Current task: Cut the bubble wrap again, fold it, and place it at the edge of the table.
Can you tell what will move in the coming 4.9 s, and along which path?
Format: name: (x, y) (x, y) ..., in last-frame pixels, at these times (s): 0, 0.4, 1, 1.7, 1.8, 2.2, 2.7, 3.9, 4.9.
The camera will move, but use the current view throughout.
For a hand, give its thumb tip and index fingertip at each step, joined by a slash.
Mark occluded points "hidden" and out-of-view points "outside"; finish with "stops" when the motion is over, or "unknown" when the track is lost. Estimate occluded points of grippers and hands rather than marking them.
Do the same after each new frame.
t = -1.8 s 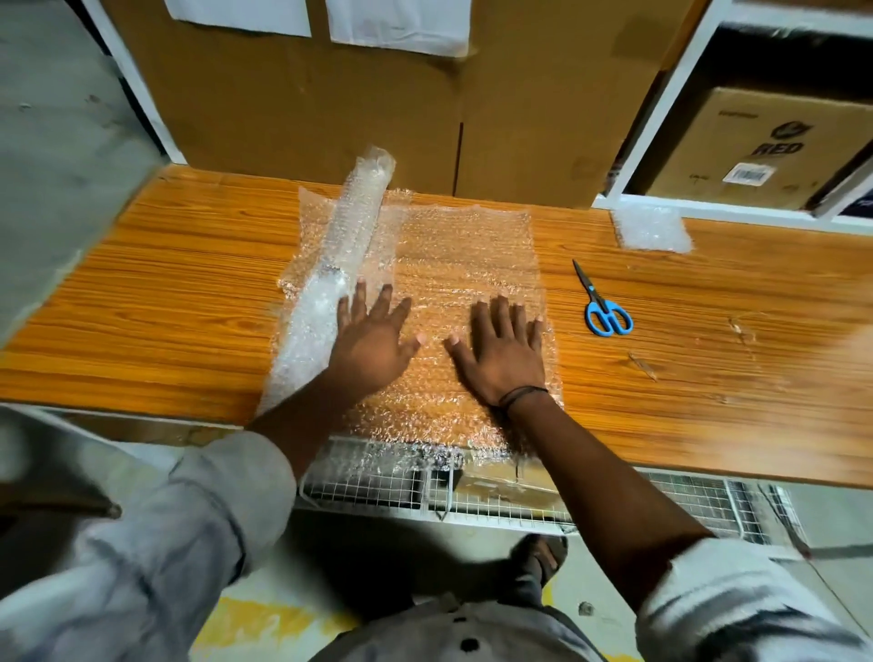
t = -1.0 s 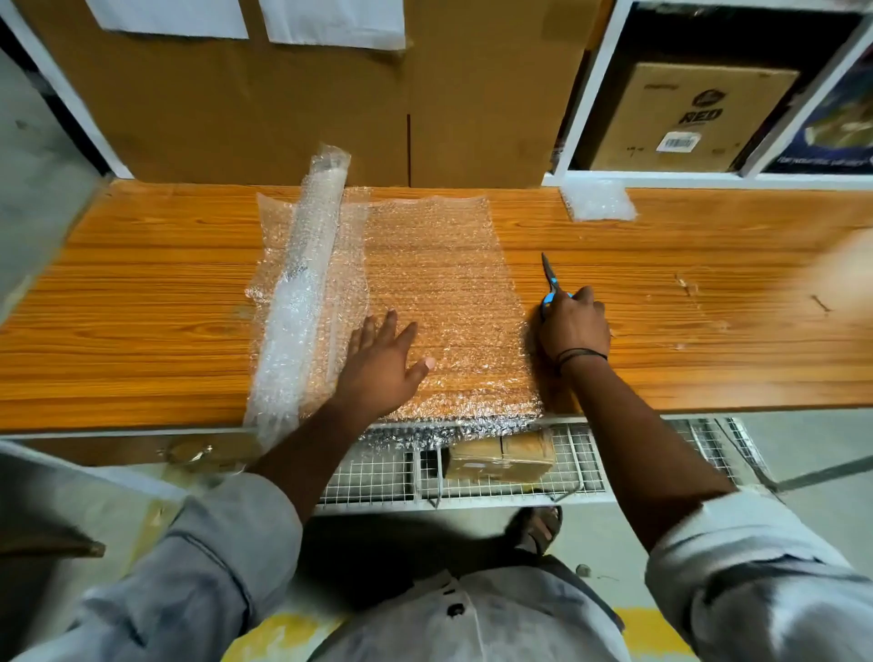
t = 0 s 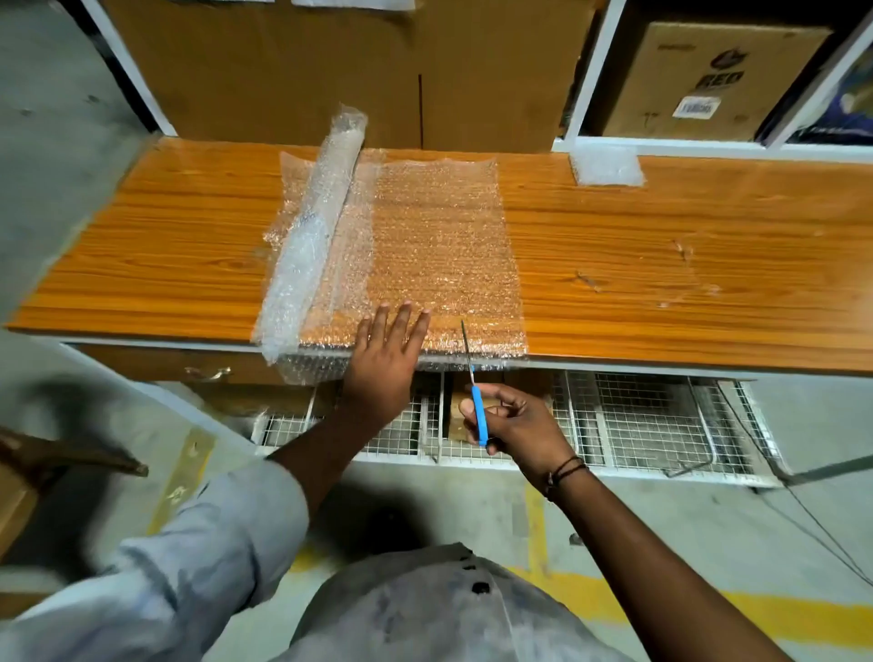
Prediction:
blue-handled scissors: (475, 390) (476, 438) (470, 421) (463, 398) (462, 397) (461, 387) (453, 371) (448, 314) (446, 299)
left hand: (403, 368)/(420, 305) (408, 370)/(424, 325) (432, 374)/(441, 344) (436, 372)/(443, 343) (435, 373)/(442, 343) (428, 383)/(444, 346) (428, 384)/(443, 357) (419, 374)/(445, 355) (444, 282)/(443, 277)
right hand: (463, 407)/(468, 391) (457, 447)/(461, 439) (456, 416)/(457, 421) (452, 390)/(453, 402) (450, 391)/(453, 402) (449, 381)/(454, 400) (442, 359)/(452, 388) (435, 307)/(454, 332) (442, 294)/(448, 324)

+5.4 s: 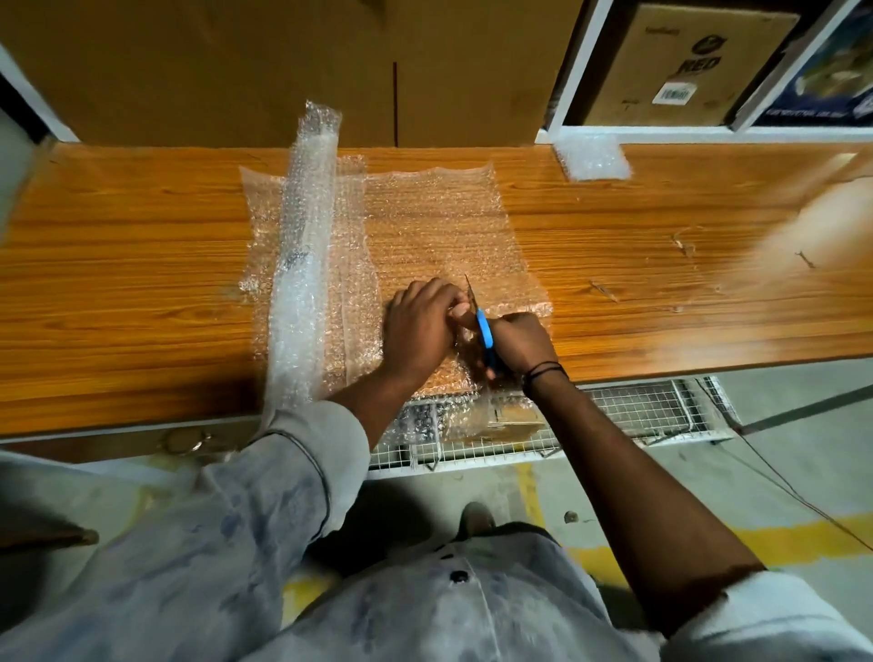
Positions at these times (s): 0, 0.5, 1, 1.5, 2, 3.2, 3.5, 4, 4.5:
blue-handled scissors: (482, 321) (489, 311) (491, 302) (484, 280) (482, 277) (479, 250) (473, 244) (476, 234) (472, 224)
left hand: (446, 320)/(457, 298) (447, 315)/(461, 297) (453, 310)/(460, 295) (459, 301)/(460, 298) (457, 296)/(456, 299) (438, 249)/(442, 238) (437, 249)/(442, 238) (437, 246)/(439, 233) (444, 235)/(438, 235)
right hand: (477, 326)/(487, 343) (466, 304)/(480, 342) (460, 289)/(480, 329) (454, 268)/(466, 304) (450, 278)/(470, 306) (460, 240)/(461, 278) (455, 240)/(462, 275) (454, 226)/(466, 265) (446, 211)/(462, 249)

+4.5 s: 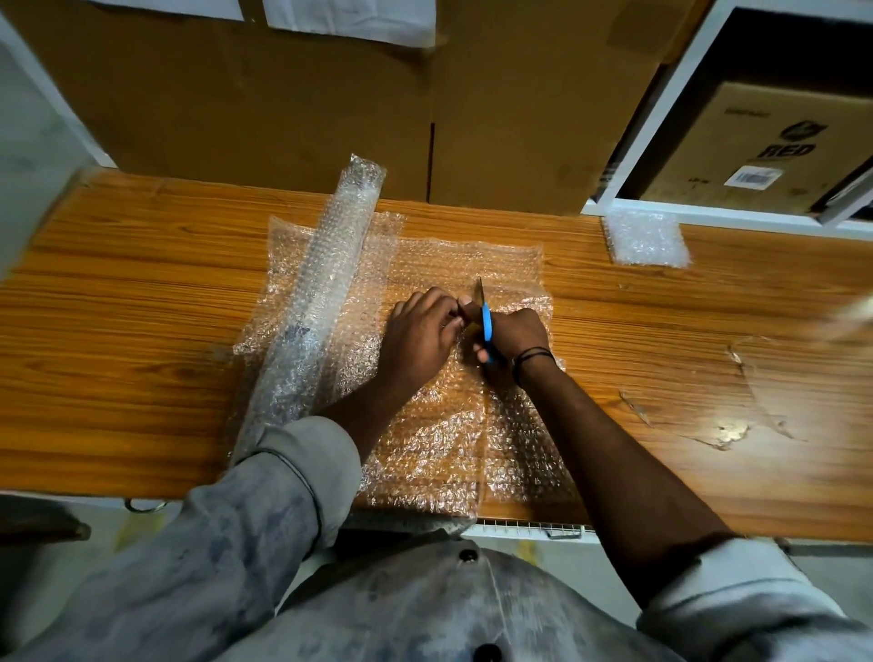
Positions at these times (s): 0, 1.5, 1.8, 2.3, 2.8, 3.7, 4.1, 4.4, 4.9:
blue-handled scissors: (486, 318) (482, 265) (485, 264) (560, 298) (618, 366) (622, 380) stops
bubble wrap roll with unrolled sheet: (382, 344) (373, 343) (373, 343) (345, 342) stops
cut strip of bubble wrap: hidden (521, 361) (521, 361) (521, 361) (521, 361) (530, 371) (534, 368) (523, 351) (521, 335)
left hand: (456, 319)/(451, 315) (461, 315)/(459, 318) (460, 316)/(460, 319) (458, 318)/(458, 316) (508, 375)/(510, 360) (519, 424)/(525, 402) (508, 412)/(524, 398) (491, 403)/(492, 374) (506, 403)/(496, 370)
right hand: (460, 296)/(474, 337) (455, 251)/(473, 279) (465, 273)/(480, 279) (542, 305)/(569, 307) (631, 386)/(638, 383) (557, 520)/(548, 497) (566, 475)/(558, 473) (555, 397)/(556, 397) (529, 353)/(533, 352)

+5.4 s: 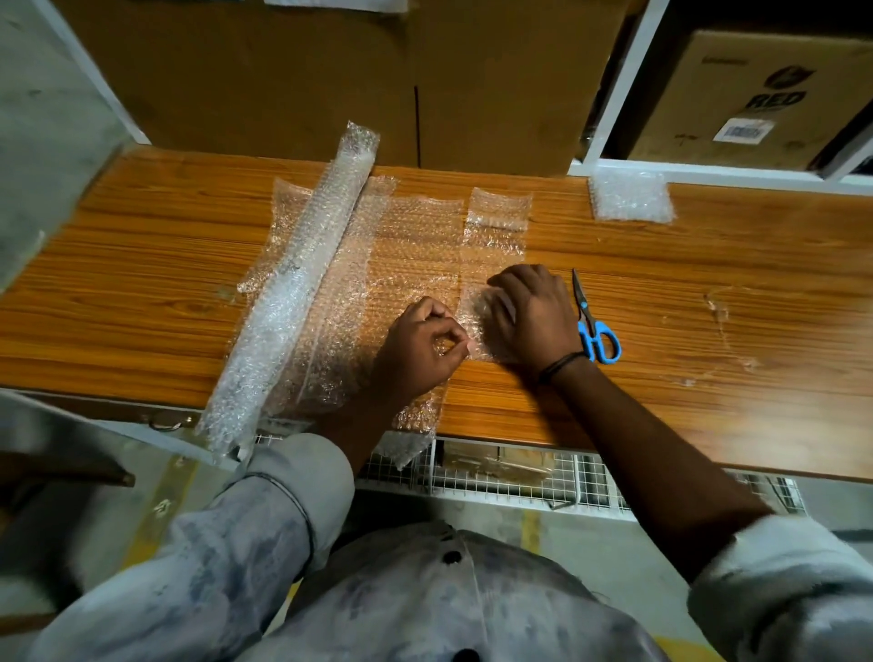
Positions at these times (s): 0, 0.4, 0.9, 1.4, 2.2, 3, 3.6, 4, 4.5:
cut strip of bubble wrap: (492, 280) (495, 280) (493, 265) (495, 249) (496, 247) (496, 245) (498, 249) (508, 231) (501, 232)
left hand: (469, 345)/(458, 343) (470, 342)/(459, 344) (460, 287)/(475, 282) (465, 277)/(454, 230) (465, 276)/(453, 236) (466, 284)/(480, 261) (469, 263)/(475, 262) (484, 235)/(470, 200) (480, 242)/(474, 210)
right hand: (495, 300)/(499, 288) (490, 369)/(495, 343) (502, 330)/(502, 326) (503, 225)/(501, 227) (486, 295)/(486, 276) (489, 291)/(489, 283) (494, 269)/(507, 251) (521, 209)/(535, 201) (520, 212)/(526, 195)

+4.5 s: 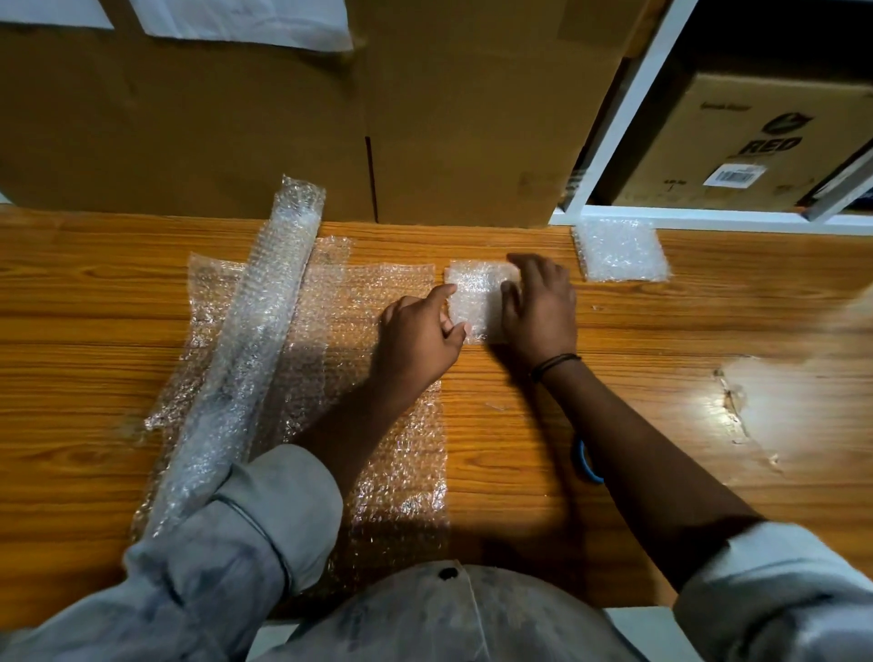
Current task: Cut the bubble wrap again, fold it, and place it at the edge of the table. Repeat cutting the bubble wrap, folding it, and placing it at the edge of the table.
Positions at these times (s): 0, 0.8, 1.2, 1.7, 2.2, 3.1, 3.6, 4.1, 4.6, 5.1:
bubble wrap roll with unrolled sheet: (293, 375) (293, 375) (293, 375) (293, 375) (293, 375) (293, 375) (293, 375) (293, 375) (293, 375) (311, 399)
cut strip of bubble wrap: (482, 300) (487, 307) (513, 270) (617, 246) (628, 245) (615, 252) (614, 252) (623, 253) stops
left hand: (463, 326)/(452, 285) (456, 329)/(460, 310) (482, 302)/(467, 272) (595, 252)/(564, 220) (604, 233)/(583, 203) (597, 263)/(590, 225) (598, 266)/(590, 225) (595, 276)/(568, 228) (492, 330)/(465, 279) (366, 418)/(351, 358)
right hand: (508, 288)/(512, 265) (490, 277)/(501, 275) (536, 258)/(550, 256) (648, 255)/(662, 253) (665, 230)/(681, 228) (634, 263)/(631, 231) (633, 263)/(635, 232) (617, 311)/(624, 263) (519, 355)/(521, 315) (418, 394)/(434, 350)

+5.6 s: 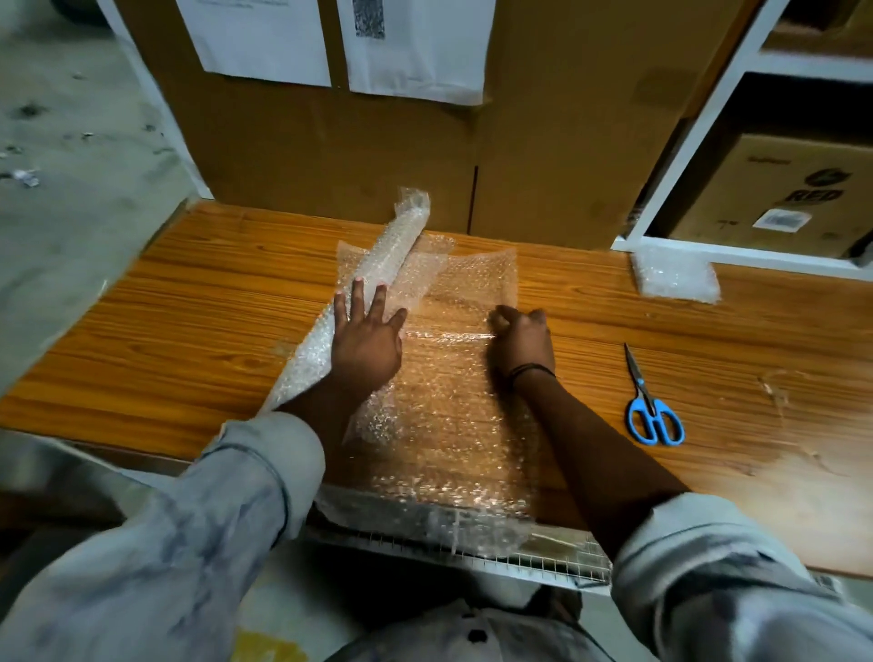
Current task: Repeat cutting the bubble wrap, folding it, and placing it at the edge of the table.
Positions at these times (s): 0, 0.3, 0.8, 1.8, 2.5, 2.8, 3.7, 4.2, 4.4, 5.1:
blue-handled scissors: (647, 400) (647, 400) (647, 400) (647, 400) (647, 400) (647, 400) (647, 400) (639, 422) (627, 436) (543, 588)
bubble wrap roll with unrolled sheet: (402, 362) (408, 362) (414, 365) (434, 359) (451, 352) (448, 356) (426, 343) (427, 349) stops
left hand: (398, 334)/(401, 307) (417, 334)/(406, 310) (449, 336)/(446, 303) (463, 284)/(466, 267) (478, 258)/(470, 243) (465, 256)/(467, 233) (495, 378)/(489, 352) (526, 502)/(502, 460) (505, 525)/(503, 476) (512, 520)/(505, 485)
right hand: (507, 331)/(499, 312) (506, 315)/(514, 300) (463, 342)/(482, 311) (475, 280)/(484, 267) (493, 275)/(525, 256) (489, 294)/(515, 273) (594, 396)/(610, 376) (651, 444)/(655, 436) (635, 459)/(657, 446) (527, 611)/(517, 604)

